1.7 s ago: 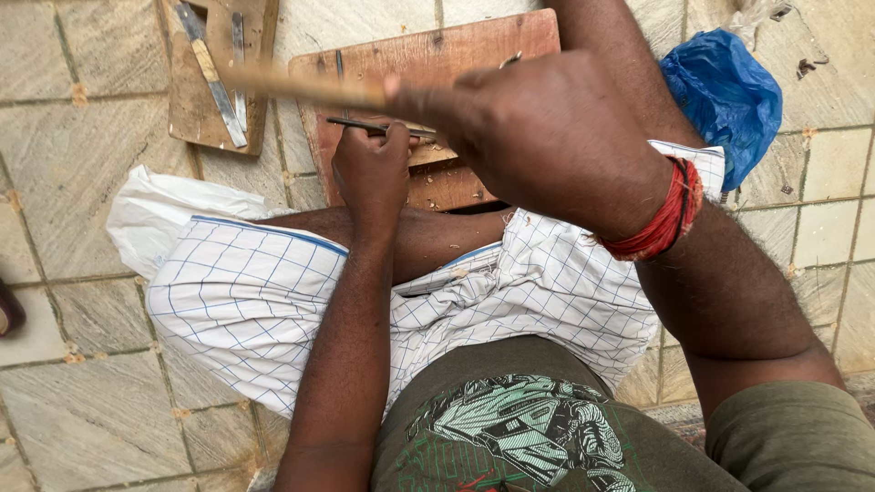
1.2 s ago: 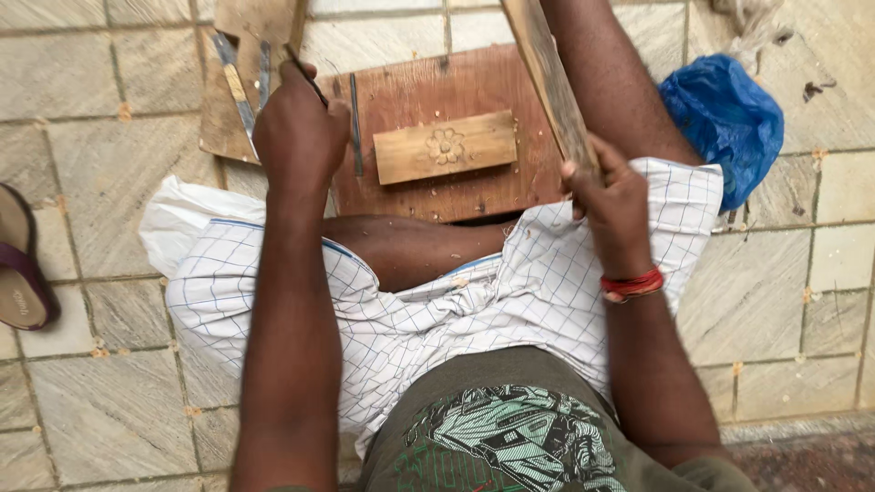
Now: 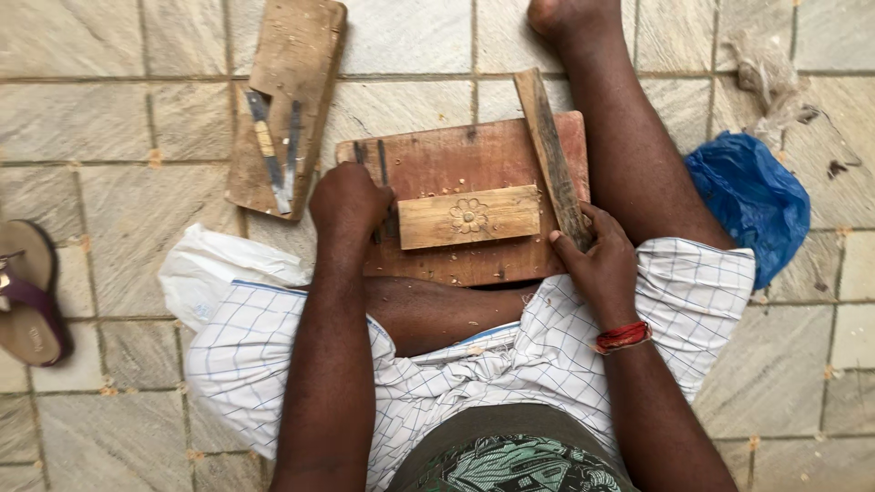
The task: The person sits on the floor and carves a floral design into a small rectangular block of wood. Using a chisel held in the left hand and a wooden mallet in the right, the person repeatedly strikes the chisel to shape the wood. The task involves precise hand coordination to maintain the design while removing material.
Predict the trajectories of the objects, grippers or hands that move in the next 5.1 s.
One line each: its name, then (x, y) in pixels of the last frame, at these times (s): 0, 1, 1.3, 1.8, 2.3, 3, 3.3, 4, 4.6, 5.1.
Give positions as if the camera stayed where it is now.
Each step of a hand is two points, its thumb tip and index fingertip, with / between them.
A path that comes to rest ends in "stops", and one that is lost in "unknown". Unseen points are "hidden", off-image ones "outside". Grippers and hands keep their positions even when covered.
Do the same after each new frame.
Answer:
flat wooden mallet stick: (552, 161) (550, 165) (551, 167) (548, 165) (547, 169) (552, 168) (550, 178) (405, 170) (432, 172) (455, 173)
thin dark metal carving chisel: (364, 184) (369, 180) (369, 190) (369, 190) (371, 187) (406, 175) (421, 176) (424, 182) (431, 176) (434, 177)
left hand: (394, 194)/(371, 202) (399, 176)/(387, 187) (284, 139)/(290, 137) (310, 144)/(301, 153) (377, 203)/(349, 203) (428, 185)/(418, 175) (439, 189)/(420, 174) (440, 193)/(420, 181) (441, 189)/(429, 173) (443, 190)/(428, 173)
right hand: (555, 236)/(581, 205) (552, 235)/(578, 206) (551, 238)/(578, 209) (549, 239)/(574, 211) (549, 241)/(569, 224) (570, 242)/(568, 219) (555, 238)/(581, 188) (452, 198)/(440, 181) (455, 175)/(458, 168) (471, 187)/(471, 173)

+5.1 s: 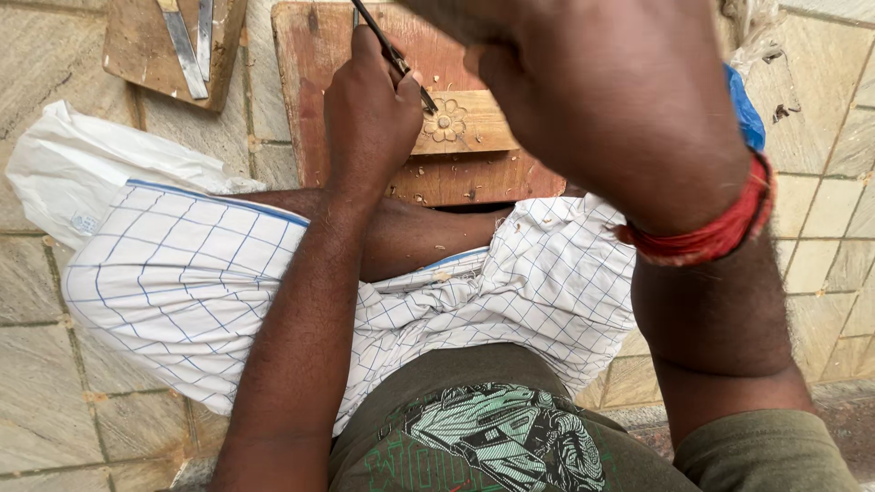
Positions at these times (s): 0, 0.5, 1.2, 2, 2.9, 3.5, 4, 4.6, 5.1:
flat wooden mallet stick: (451, 14) (459, 23) (470, 36) (492, 37) (580, 81) (598, 92) (635, 48) (564, 49) (618, 56)
thin dark metal carving chisel: (395, 56) (400, 56) (408, 59) (410, 57) (418, 45) (445, 47) stops
left hand: (406, 76)/(388, 51) (406, 78)/(393, 56) (410, 81)/(396, 57) (417, 84)/(397, 50) (426, 63)/(424, 29) (443, 58)/(449, 37) (447, 64)/(445, 47) (449, 63)/(442, 46) (445, 62)/(439, 44)

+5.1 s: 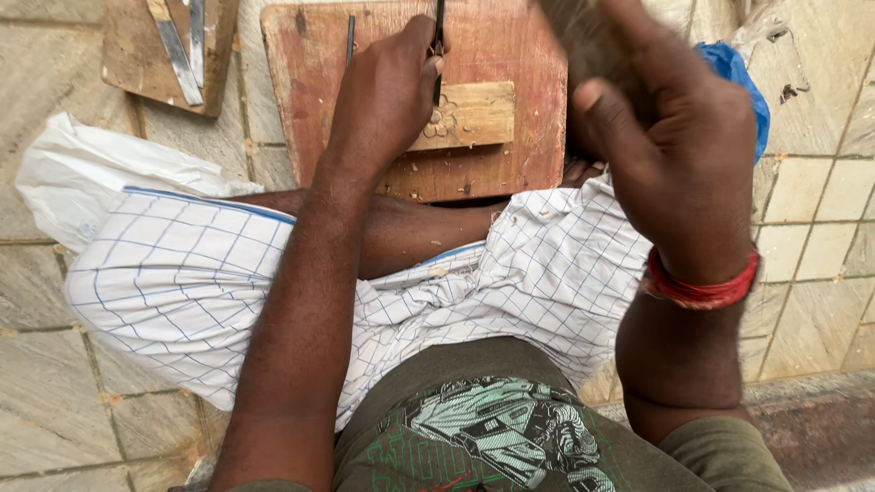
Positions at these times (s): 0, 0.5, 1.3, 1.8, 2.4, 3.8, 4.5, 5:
flat wooden mallet stick: (595, 48) (559, 33) (584, 59) (664, 81) (677, 96) (616, 80) (640, 85) (574, 74)
thin dark metal carving chisel: (439, 45) (443, 46) (446, 46) (432, 42) (471, 49) (477, 52) stops
left hand: (436, 59)/(429, 42) (437, 68)/(432, 47) (441, 74)/(439, 58) (436, 74)/(439, 55) (457, 61)/(466, 44) (461, 69)/(465, 59) (462, 75)/(467, 66) (462, 79)/(465, 72)
right hand: (583, 80)/outside (571, 91)/(608, 7) (575, 118)/(606, 39) (642, 141)/(696, 82) (660, 162)/(707, 106) (608, 142)/(647, 71) (604, 147)/(655, 87) (586, 159)/(619, 98)

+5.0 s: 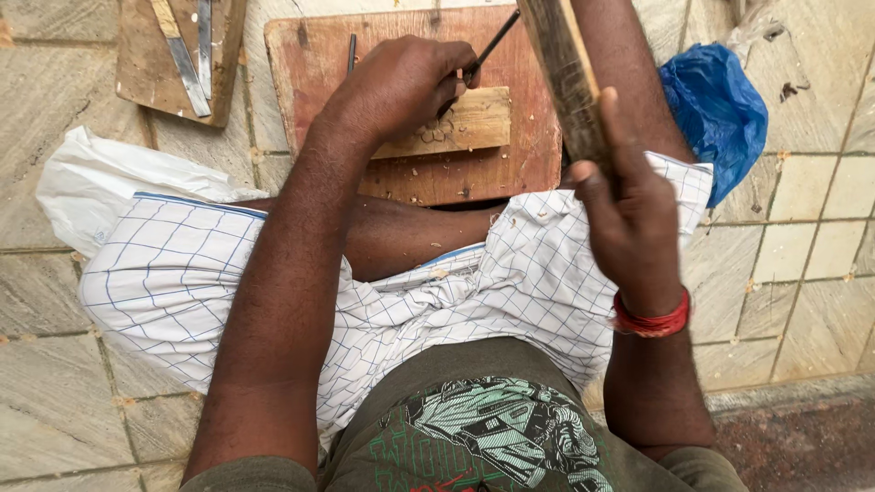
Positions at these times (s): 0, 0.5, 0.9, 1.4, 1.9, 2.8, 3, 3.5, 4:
flat wooden mallet stick: (567, 79) (561, 79) (638, 90) (596, 103) (338, 134) (259, 108) (342, 123) (287, 113) (337, 108)
thin dark metal carving chisel: (479, 61) (471, 66) (343, 107) (354, 122) hidden hidden hidden hidden (375, 125)
left hand: (461, 87)/(464, 80) (455, 88)/(458, 83) (370, 99)/(362, 98) (379, 111)/(372, 112) (392, 112)/(374, 114) (397, 114)/(377, 118) (396, 113)/(376, 118) (399, 114)/(381, 121) (401, 122)/(387, 133)
right hand: (582, 163)/(611, 102) (594, 168)/(626, 109) (623, 170)/(667, 118) (591, 188)/(633, 129) (450, 157)/(405, 120) (437, 124)/(384, 107) (460, 129)/(406, 111) (455, 118)/(389, 97) (484, 146)/(443, 111)

